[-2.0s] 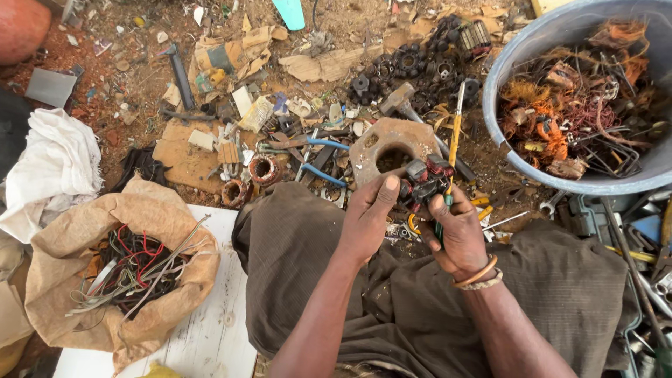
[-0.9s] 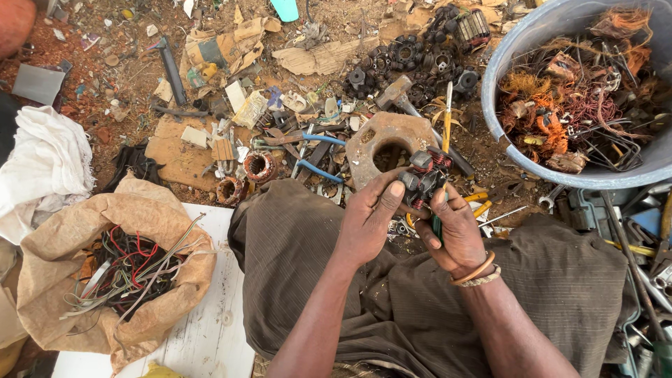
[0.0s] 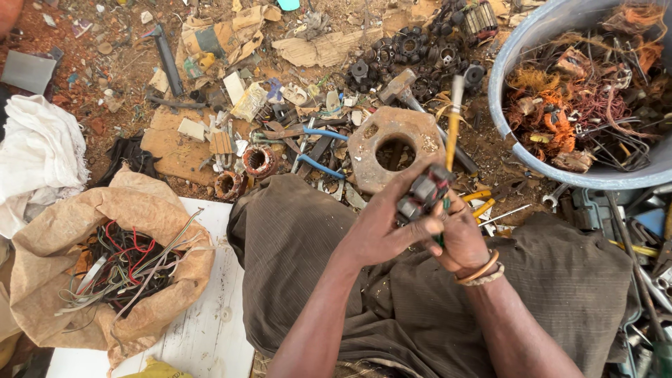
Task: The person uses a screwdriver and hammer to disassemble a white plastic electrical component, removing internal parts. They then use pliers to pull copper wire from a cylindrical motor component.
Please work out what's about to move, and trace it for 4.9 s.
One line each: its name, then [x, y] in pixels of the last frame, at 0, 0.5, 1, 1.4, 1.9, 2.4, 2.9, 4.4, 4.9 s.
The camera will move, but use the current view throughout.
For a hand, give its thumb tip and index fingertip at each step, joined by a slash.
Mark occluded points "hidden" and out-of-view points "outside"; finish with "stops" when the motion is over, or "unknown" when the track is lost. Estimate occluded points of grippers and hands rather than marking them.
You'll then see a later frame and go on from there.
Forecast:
round motor stator with copper coils: [423, 193] [371, 178] [373, 185] [370, 183] [366, 186] [358, 187] [357, 183] [356, 182] [349, 187]
yellow screwdriver with green handle: [450, 155] [476, 208] [449, 257] [454, 250] [440, 248] [444, 249] [441, 248] [410, 229] [415, 251]
left hand: [440, 227]/[427, 158] [389, 209]/[373, 142] [331, 177]/[381, 152] [341, 179]/[376, 155] [346, 179]/[368, 163] [335, 178]/[364, 161] [335, 180]/[361, 160] [335, 177]/[357, 161] [329, 180]/[356, 164]
right hand: [436, 207]/[427, 188] [483, 250]/[483, 219] [474, 301]/[474, 265] [494, 306]/[479, 262] [472, 291]/[456, 251] [476, 297]/[461, 254] [475, 289]/[458, 246] [453, 269]/[418, 229] [433, 280]/[425, 248]

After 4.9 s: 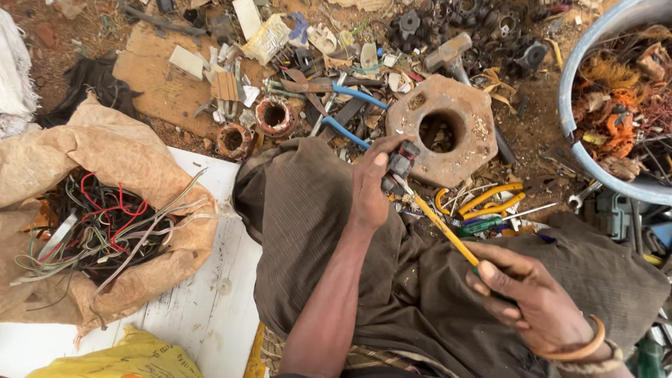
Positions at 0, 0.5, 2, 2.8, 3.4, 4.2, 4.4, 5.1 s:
round motor stator with copper coils: [399, 167] [397, 162] [419, 195] [493, 186] [491, 184] [460, 194] [453, 192] [464, 199]
yellow screwdriver with green handle: [458, 244] [452, 223] [454, 179] [529, 175] [530, 179] [490, 177] [489, 172] [516, 169]
left hand: [379, 156]/[408, 141] [376, 156]/[396, 145] [403, 160]/[428, 167] [475, 203]/[468, 190] [469, 204]/[463, 192] [440, 184]/[436, 179] [428, 178]/[428, 175] [446, 190]/[436, 188]
right hand: [477, 277]/[468, 241] [480, 263]/[464, 227] [420, 227]/[444, 182] [456, 205]/[523, 176] [458, 201]/[529, 177] [472, 210]/[473, 168] [475, 190]/[465, 172] [474, 202]/[475, 181]

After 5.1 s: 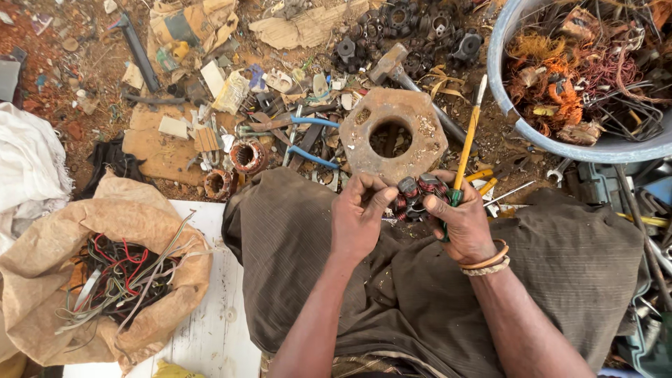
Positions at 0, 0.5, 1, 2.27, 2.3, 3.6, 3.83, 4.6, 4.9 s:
round motor stator with copper coils: [418, 196] [421, 196] [407, 191] [412, 198] [411, 199] [373, 191] [375, 192] [312, 182] [311, 184]
yellow screwdriver with green handle: [464, 158] [476, 155] [441, 165] [454, 161] [452, 162] [429, 200] [430, 201] [379, 229] [377, 229]
left hand: [395, 191]/[388, 191] [394, 187]/[388, 186] [413, 207]/[402, 202] [377, 181]/[408, 177] [376, 181]/[406, 176] [358, 184]/[373, 164] [358, 185]/[374, 166] [286, 172]/[311, 151] [285, 174]/[308, 154]
right hand: [429, 198]/[432, 177] [437, 198]/[438, 175] [423, 206]/[418, 171] [430, 196]/[433, 180] [430, 196]/[433, 181] [404, 218]/[409, 206] [403, 222]/[409, 212] [401, 252]/[390, 222] [395, 254]/[383, 231]

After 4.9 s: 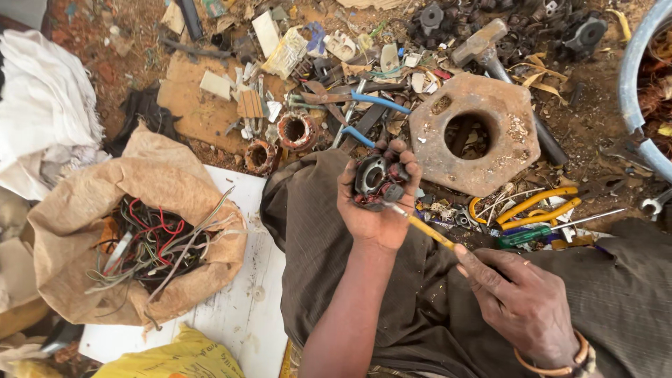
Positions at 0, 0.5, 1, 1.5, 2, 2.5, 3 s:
round motor stator with copper coils: [378, 180] [388, 181] [380, 182] [400, 203] [396, 206] [397, 206] [408, 202]
yellow screwdriver with green handle: [446, 243] [447, 266] [448, 273] [513, 254] [478, 276] [465, 268] [486, 261]
left hand: [349, 164]/[381, 145] [358, 165]/[390, 147] [351, 164]/[386, 144] [352, 170]/[416, 164] [365, 168]/[411, 174] [372, 171]/[414, 174] [387, 175]/[428, 175]
right hand: [463, 274]/[457, 247] [469, 289]/[453, 261] [461, 305]/[464, 275] [493, 273]/[482, 262] [474, 301]/[479, 269] [483, 296]/[474, 264] [489, 286]/[490, 253]

